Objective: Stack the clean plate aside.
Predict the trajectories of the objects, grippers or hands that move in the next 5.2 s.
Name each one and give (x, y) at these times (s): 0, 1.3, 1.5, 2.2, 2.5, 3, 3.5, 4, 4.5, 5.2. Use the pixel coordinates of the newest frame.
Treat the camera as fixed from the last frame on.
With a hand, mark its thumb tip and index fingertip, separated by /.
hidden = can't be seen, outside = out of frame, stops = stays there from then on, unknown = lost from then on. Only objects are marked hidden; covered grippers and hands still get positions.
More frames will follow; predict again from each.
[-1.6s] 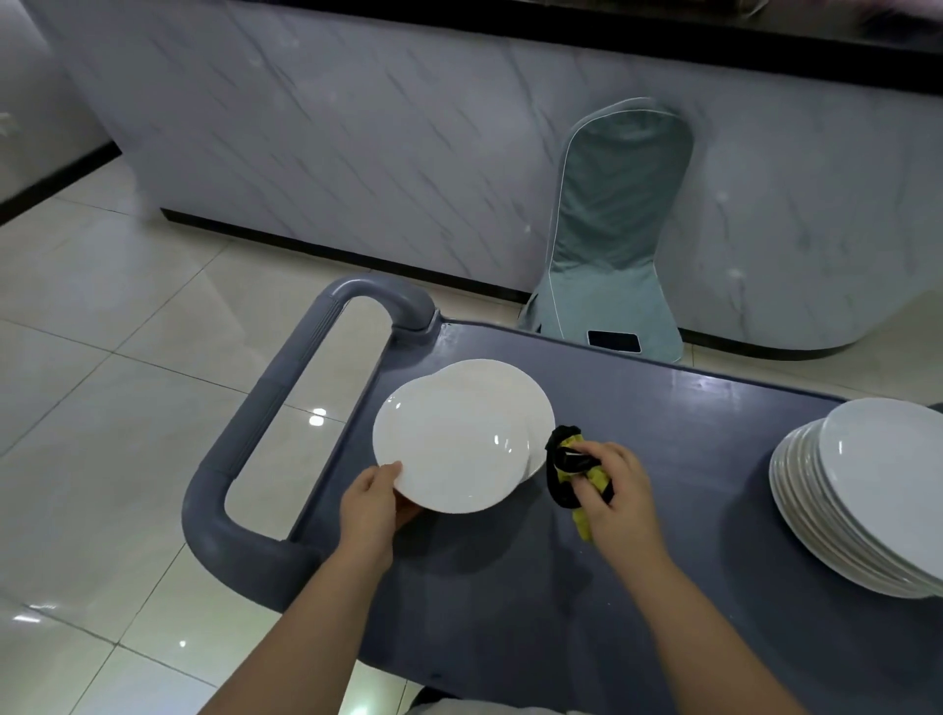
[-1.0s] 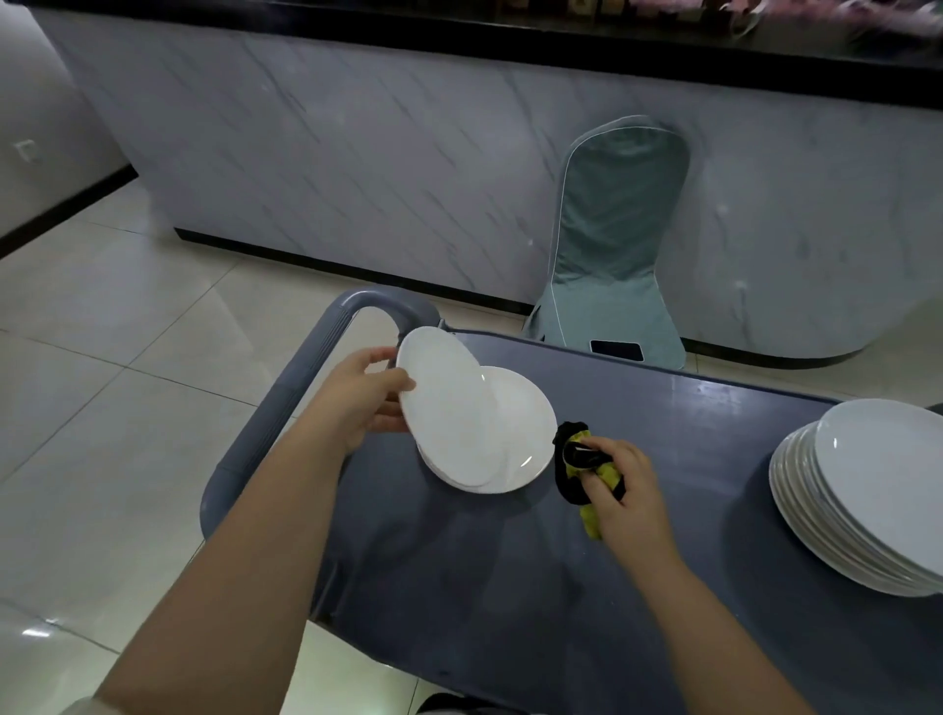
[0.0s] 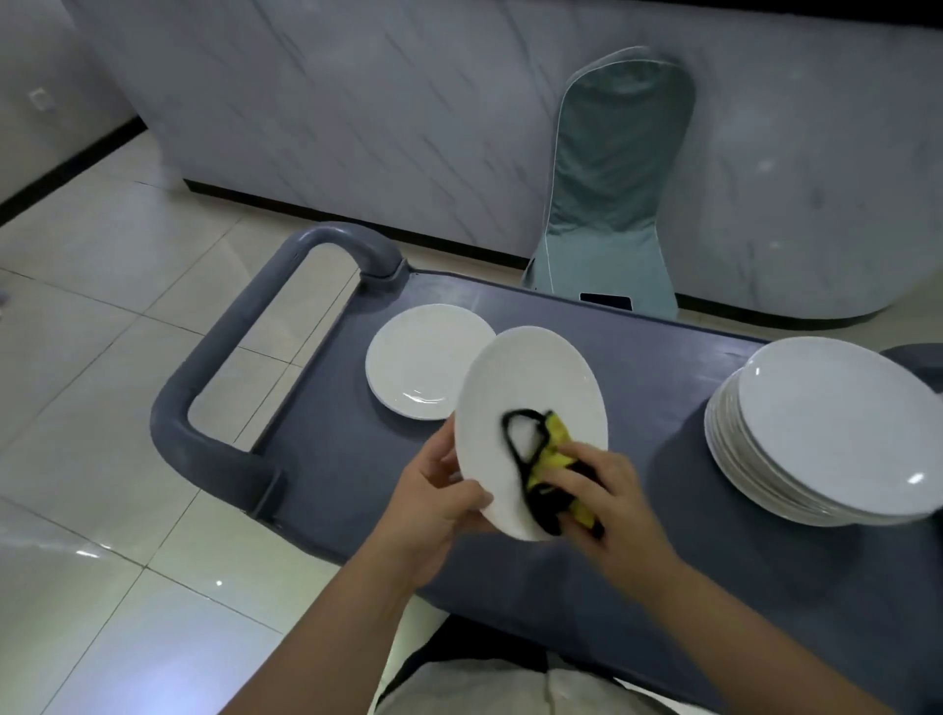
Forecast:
white round plate: (530, 432) (608, 521) (608, 524) (661, 488) (669, 455) (663, 476) (713, 449) (686, 471) (679, 482) (655, 454)
yellow and black cloth: (556, 475) (745, 450) (645, 444) (775, 448) (752, 428) (777, 477) (832, 433) (756, 443) (710, 456) (770, 466)
left hand: (491, 502)/(494, 415) (543, 443)/(556, 460) (594, 442)/(596, 444) (587, 415)/(601, 436) (667, 388)/(637, 367) (566, 390)/(591, 410) (703, 342)/(707, 346) (683, 404)/(688, 395) (677, 420)/(666, 418) (617, 393)/(593, 363)
right hand: (564, 509)/(542, 466) (726, 461)/(750, 401) (632, 481)/(622, 390) (707, 424)/(754, 399) (704, 403)/(733, 388) (721, 425)/(769, 414) (779, 401)/(813, 365) (714, 428)/(733, 394) (710, 454)/(704, 423) (719, 424)/(750, 413)

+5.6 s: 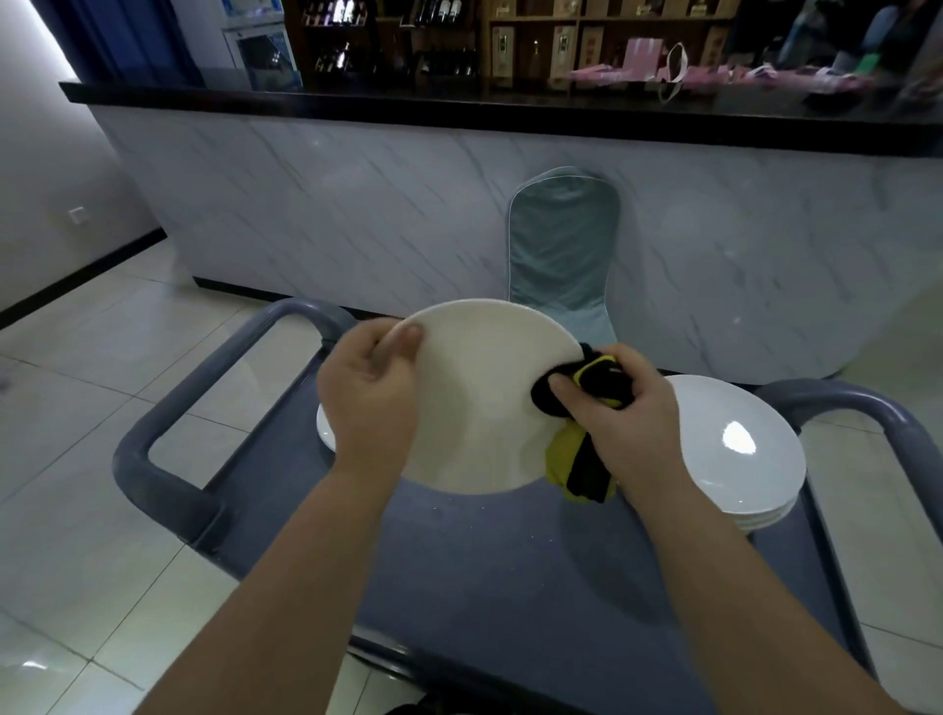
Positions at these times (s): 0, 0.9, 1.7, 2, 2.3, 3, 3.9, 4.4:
white round plate: (480, 397) (477, 427) (513, 428) (514, 419) (532, 444) (521, 449) (521, 407) (512, 413)
yellow and black cloth: (586, 414) (573, 400) (584, 416) (527, 439) (558, 364) (554, 371) (609, 434) (551, 430)
left hand: (411, 327)/(418, 342) (425, 471)/(435, 448) (468, 459)/(472, 446) (464, 442)/(471, 430) (495, 463)/(500, 448) (465, 454)/(473, 435) (483, 436)/(490, 421) (466, 435)/(468, 418)
right hand: (549, 379)/(571, 367) (532, 382)/(586, 327) (586, 431)/(585, 393) (531, 469)/(515, 426) (551, 383)/(542, 345) (530, 354)/(519, 336) (603, 441)/(598, 403) (552, 453)/(536, 415)

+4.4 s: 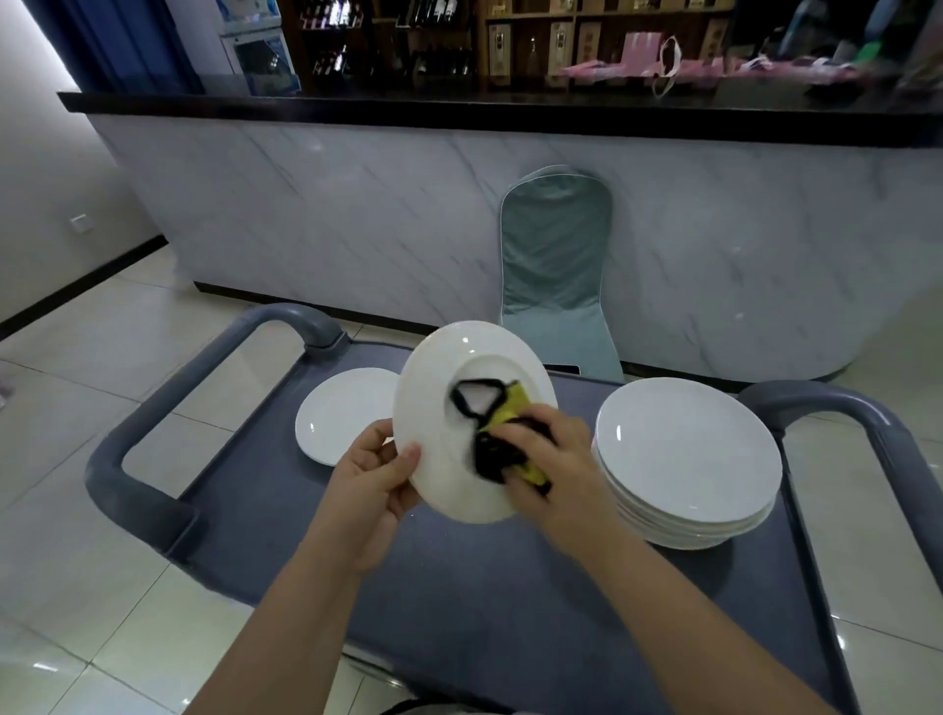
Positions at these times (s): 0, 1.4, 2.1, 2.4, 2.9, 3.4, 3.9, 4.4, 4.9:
white round plate: (476, 422) (667, 364) (684, 442) (680, 447) (693, 454) stops
white round plate: (357, 417) (357, 417) (357, 417) (357, 417) (357, 417) (357, 417) (354, 423) (308, 436) (300, 398)
yellow and black cloth: (510, 439) (792, 504) (764, 590) (708, 571) (467, 440) (399, 453) (389, 457) (392, 457) (379, 457)
left hand: (419, 446)/(423, 429) (603, 321)/(611, 314) (618, 485)/(656, 486) (615, 498)/(636, 499) (398, 437)/(403, 437) (323, 438)/(322, 470) (306, 445)/(306, 467) (260, 455)/(265, 437) (267, 383)/(270, 347)
right hand: (511, 463)/(495, 424) (776, 524)/(802, 481) (761, 588)/(788, 552) (701, 567)/(727, 534) (461, 444)/(469, 415) (397, 455)/(395, 429) (391, 460)/(382, 432) (396, 458)/(385, 427) (383, 458)/(371, 427)

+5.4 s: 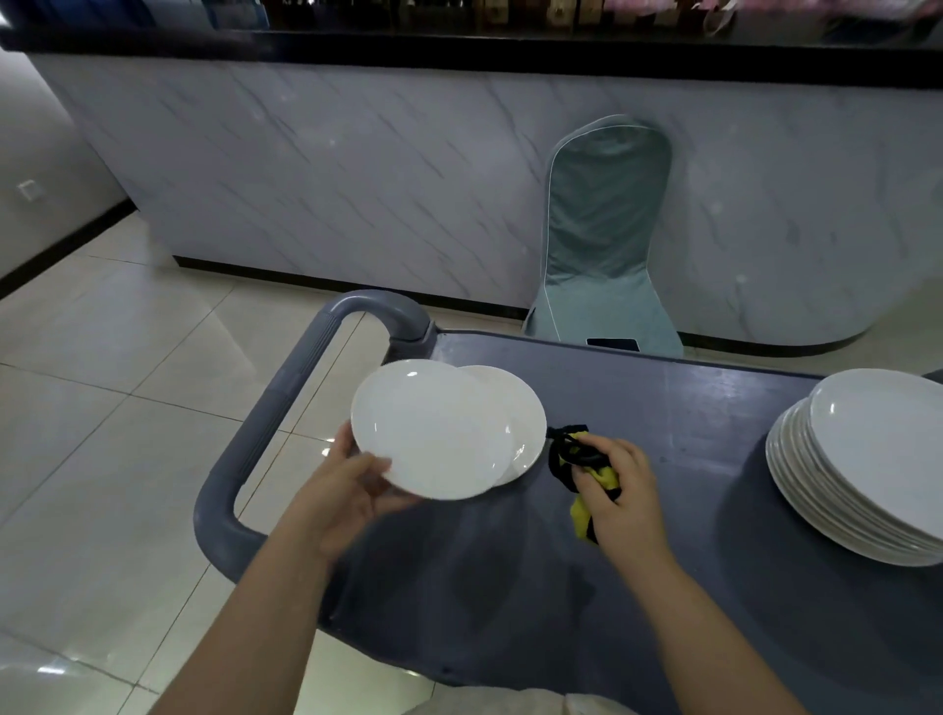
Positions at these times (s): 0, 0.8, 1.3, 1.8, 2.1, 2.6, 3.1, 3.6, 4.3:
white round plate: (432, 429) (611, 452) (629, 443) (657, 468) (667, 468) (626, 476) (606, 503) (594, 495) (585, 473)
yellow and black cloth: (584, 473) (658, 385) (694, 399) (726, 452) (652, 478) (768, 419) (683, 457) (685, 439) (651, 450)
left hand: (391, 468)/(379, 413) (559, 523)/(572, 426) (579, 525)/(598, 423) (602, 537)/(629, 439) (608, 516)/(637, 428) (594, 406)/(591, 411) (620, 434)/(601, 439) (609, 441)/(589, 441) (590, 430)/(581, 438)
right hand: (576, 470)/(577, 438) (648, 408)/(655, 367) (683, 426)/(691, 384) (715, 474)/(726, 431) (639, 520)/(641, 467) (754, 419)/(777, 362) (662, 502)/(677, 376) (709, 383)/(718, 355) (622, 448)/(635, 417)

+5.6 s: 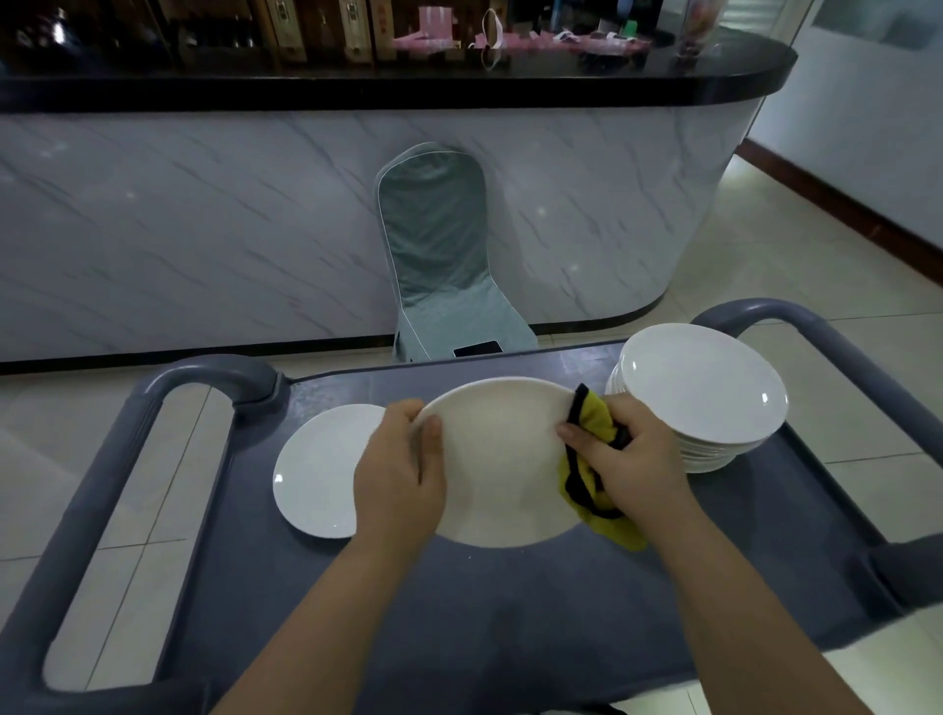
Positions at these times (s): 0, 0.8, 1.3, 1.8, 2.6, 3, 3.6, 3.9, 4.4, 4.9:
white round plate: (501, 461) (502, 457) (487, 443) (563, 450) (614, 466) (574, 477) (657, 491) (661, 484) (635, 477) (597, 464)
yellow and black cloth: (597, 466) (587, 468) (577, 450) (597, 426) (654, 457) (724, 442) (650, 439) (660, 492) (651, 485) (607, 467)
left hand: (439, 417)/(441, 416) (461, 402)/(455, 394) (431, 358)/(438, 369) (550, 400)/(553, 399) (556, 452)/(567, 460) (560, 519)/(524, 484) (663, 552)/(608, 496) (668, 533)/(621, 483) (632, 536)/(598, 486) (585, 512)/(563, 474)
right hand: (557, 427)/(580, 435) (556, 428)/(580, 445) (540, 405)/(559, 418) (574, 419)/(586, 408) (654, 458)/(650, 435) (683, 425)/(694, 402) (649, 439)/(635, 415) (670, 517)/(649, 490) (664, 506)/(646, 479) (620, 491)/(600, 466)

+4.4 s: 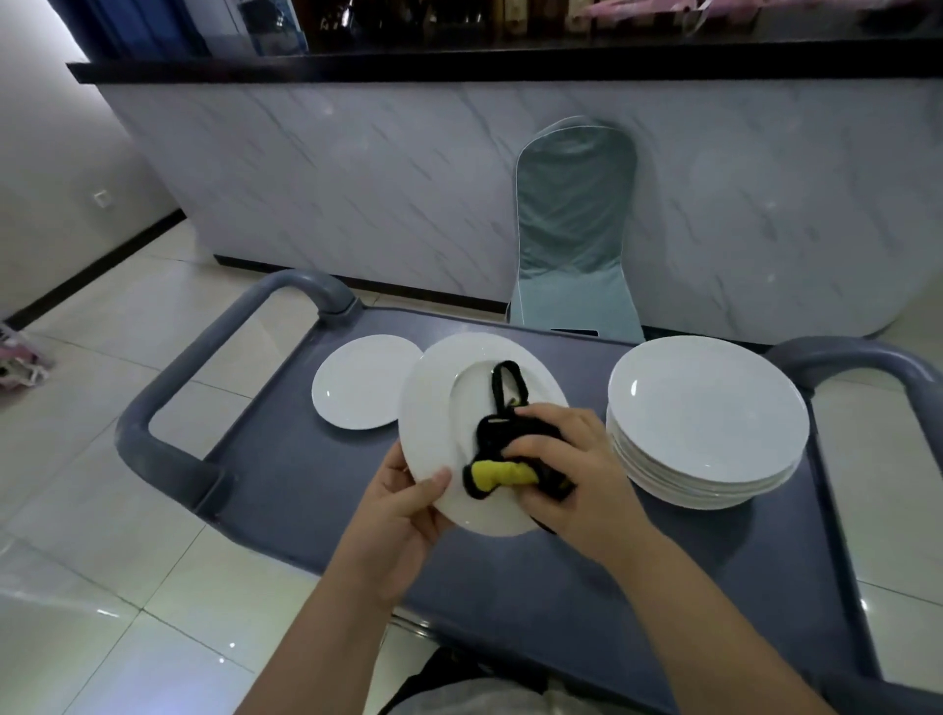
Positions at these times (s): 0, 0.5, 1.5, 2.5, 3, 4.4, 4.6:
white round plate: (486, 433) (508, 430) (448, 416) (419, 442) (444, 410) (420, 394) (444, 393)
yellow and black cloth: (513, 453) (514, 435) (454, 429) (488, 400) (491, 460) (466, 410) (435, 430)
left hand: (449, 474)/(452, 429) (470, 461)/(472, 426) (421, 444)/(425, 408) (376, 461)/(385, 428) (412, 432)/(418, 409) (397, 414)/(394, 387) (421, 412)/(423, 384)
right hand: (520, 476)/(508, 444) (515, 459)/(507, 431) (453, 446)/(449, 422) (482, 396)/(478, 376) (482, 473)/(494, 449) (463, 423)/(466, 404) (431, 451)/(436, 425)

